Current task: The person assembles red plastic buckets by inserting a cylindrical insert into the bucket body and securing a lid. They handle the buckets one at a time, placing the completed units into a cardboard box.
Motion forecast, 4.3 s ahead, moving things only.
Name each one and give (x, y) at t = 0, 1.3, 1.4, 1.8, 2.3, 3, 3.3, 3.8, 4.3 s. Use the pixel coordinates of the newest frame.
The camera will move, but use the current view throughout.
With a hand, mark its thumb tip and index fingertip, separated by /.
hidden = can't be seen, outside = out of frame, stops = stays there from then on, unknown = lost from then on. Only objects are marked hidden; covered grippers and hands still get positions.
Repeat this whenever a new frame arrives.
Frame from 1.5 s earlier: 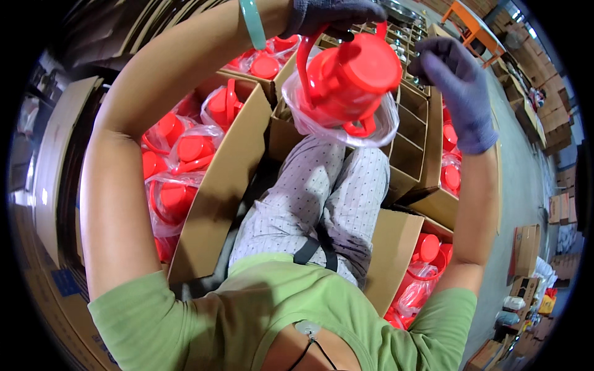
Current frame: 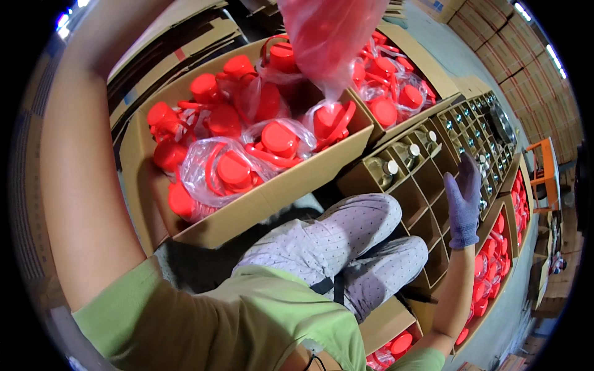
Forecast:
red thermos in clear bag: (329, 37) (307, 89) (307, 83) (295, 82) (311, 80) stops
red thermos body with handle: (260, 100) (260, 100) (260, 100) (260, 100) (273, 99) (495, 194) (492, 240) (476, 268) (410, 245)
left hand: outside (318, 72)/(332, 60) (318, 63)/(329, 52) (292, 98)/(301, 86) (271, 77)/(262, 67) unknown
right hand: (448, 177)/(465, 154) (418, 204)/(425, 192) (412, 201)/(420, 189) (414, 219)/(420, 209) (407, 221)/(412, 209) (446, 207)/(472, 186) (474, 281)/(489, 274) (450, 307)/(456, 317) (378, 303)/(391, 291)

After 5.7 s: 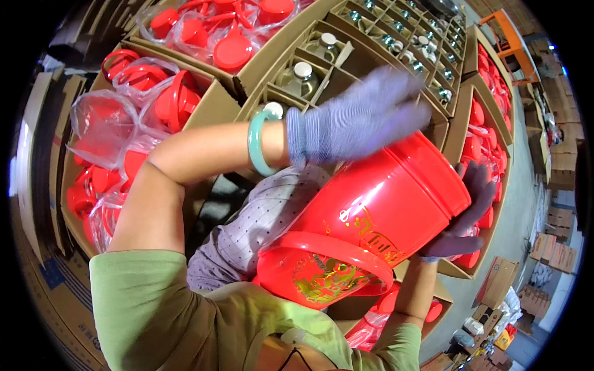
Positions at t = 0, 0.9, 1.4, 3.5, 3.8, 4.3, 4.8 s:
red thermos body with handle: (357, 227) (357, 232) (349, 210) (326, 235) (335, 240) stops
red thermos base cap: (434, 172) (400, 143) hidden (460, 134) (515, 138) (507, 172) (526, 126)
silver glass liner: (269, 114) (280, 126) (281, 124) hidden (404, 181) hidden hidden
left hand: (426, 198)/(457, 129) (286, 131)/(291, 97) (289, 123)/(286, 99) (405, 196)/(388, 151) (462, 144)/(444, 129) (470, 183)/(508, 128) (469, 109)/(538, 80)
right hand: (450, 200)/(445, 176) (432, 189)/(422, 174) (440, 174)/(442, 162) (467, 167)/(473, 157) (495, 194)/(521, 177) (565, 218)/(558, 147) (553, 183)/(548, 120)

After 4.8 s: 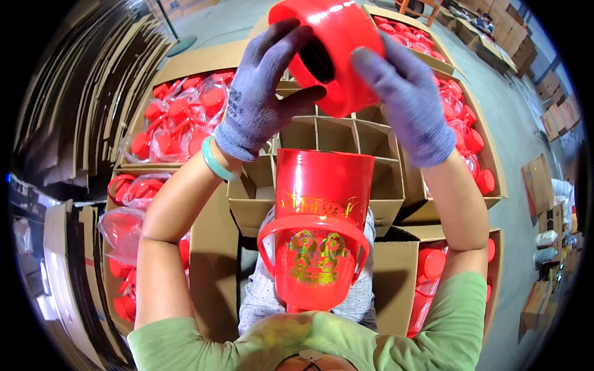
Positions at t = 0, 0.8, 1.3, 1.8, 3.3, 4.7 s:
red thermos body with handle: (320, 227) (324, 216) (318, 220) (321, 221) (322, 223) (338, 247)
red thermos base cap: (329, 56) (329, 135) (326, 145) (318, 148) (330, 147) (382, 173)
left hand: (313, 82)/(306, 31) (280, 121)/(315, 127) (293, 123)/(308, 122) (271, 114)/(311, 127) (292, 127)/(308, 122) (359, 147)/(360, 140)
right hand: (354, 57)/(346, 32) (369, 152)/(341, 122) (376, 117)/(337, 121) (352, 133)/(334, 134) (410, 109)/(345, 104) (373, 159)/(352, 141)

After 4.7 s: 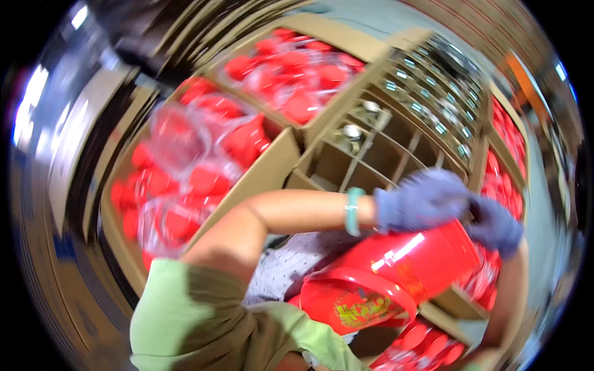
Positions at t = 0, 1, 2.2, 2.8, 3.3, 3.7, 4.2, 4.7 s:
red thermos body with handle: (381, 278) (370, 304) (378, 249) (378, 249) (369, 245) (341, 251) (348, 230) (298, 144)
red thermos base cap: (461, 246) (449, 299) (432, 187) (432, 187) (426, 183) (366, 187) hidden hidden
clear plastic bag: (178, 137) (178, 137) (375, 54) (457, 187) (427, 209) (376, 207) (344, 280) (280, 141)
left hand: (458, 214)/(460, 208) (469, 256)/(453, 250) (451, 119)/(454, 132) (376, 163)/(384, 167) (286, 274)/(308, 263) (297, 304)/(293, 291) (403, 200)/(392, 184) (337, 39)/(327, 30)
right hand: (455, 228)/(448, 202) (471, 264)/(474, 250) (463, 134)/(478, 119) (443, 260)/(445, 251) (354, 319)/(361, 308) (371, 281)/(385, 268) (433, 261)/(421, 255) (303, 232)/(363, 168)

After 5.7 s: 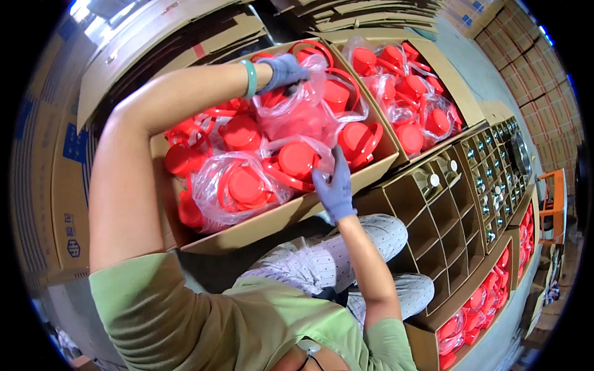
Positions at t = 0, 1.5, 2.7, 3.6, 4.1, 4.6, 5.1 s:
red thermos body with handle: hidden (325, 43) (438, 342) (454, 357) (397, 324) (416, 289) (434, 289)
left hand: (307, 79)/(298, 85) outside (449, 275)/(455, 265) (486, 357)/(510, 335) (441, 260)/(424, 265) (475, 231)/(471, 240) (472, 230)/(474, 242)
right hand: (316, 172)/(339, 147) (354, 229)/(382, 202) outside outside/(497, 363) outside (335, 342)/(334, 332) (486, 270)/(482, 258)

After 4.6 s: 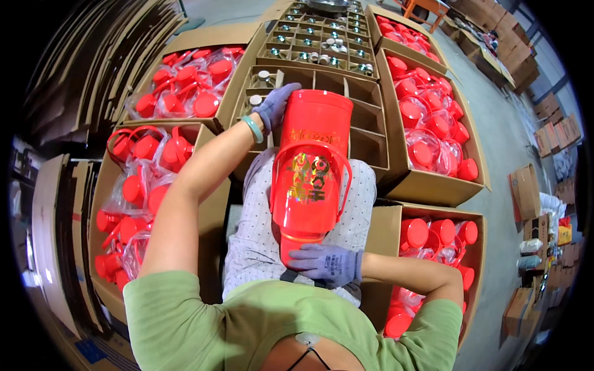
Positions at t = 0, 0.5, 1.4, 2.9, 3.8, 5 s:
red thermos body with handle: (311, 172) (303, 151) (314, 122) (298, 141) (307, 147) (307, 142)
red thermos base cap: (320, 100) (308, 98) (323, 86) (354, 108) (351, 126) (340, 36)
silver glass liner: (254, 104) (254, 104) (254, 104) (316, 45) (318, 104) (310, 95)
left hand: (300, 83)/(310, 91) (288, 87)/(305, 89) (304, 96)/(306, 65) (296, 52)/(291, 28) (309, 105)/(311, 100) (316, 53)/(340, 35)
right hand: (320, 277)/(303, 272) (330, 86)/(318, 86) (367, 92)/(344, 78) (356, 46)/(333, 44) (366, 132)/(361, 137) (358, 22)/(349, 15)

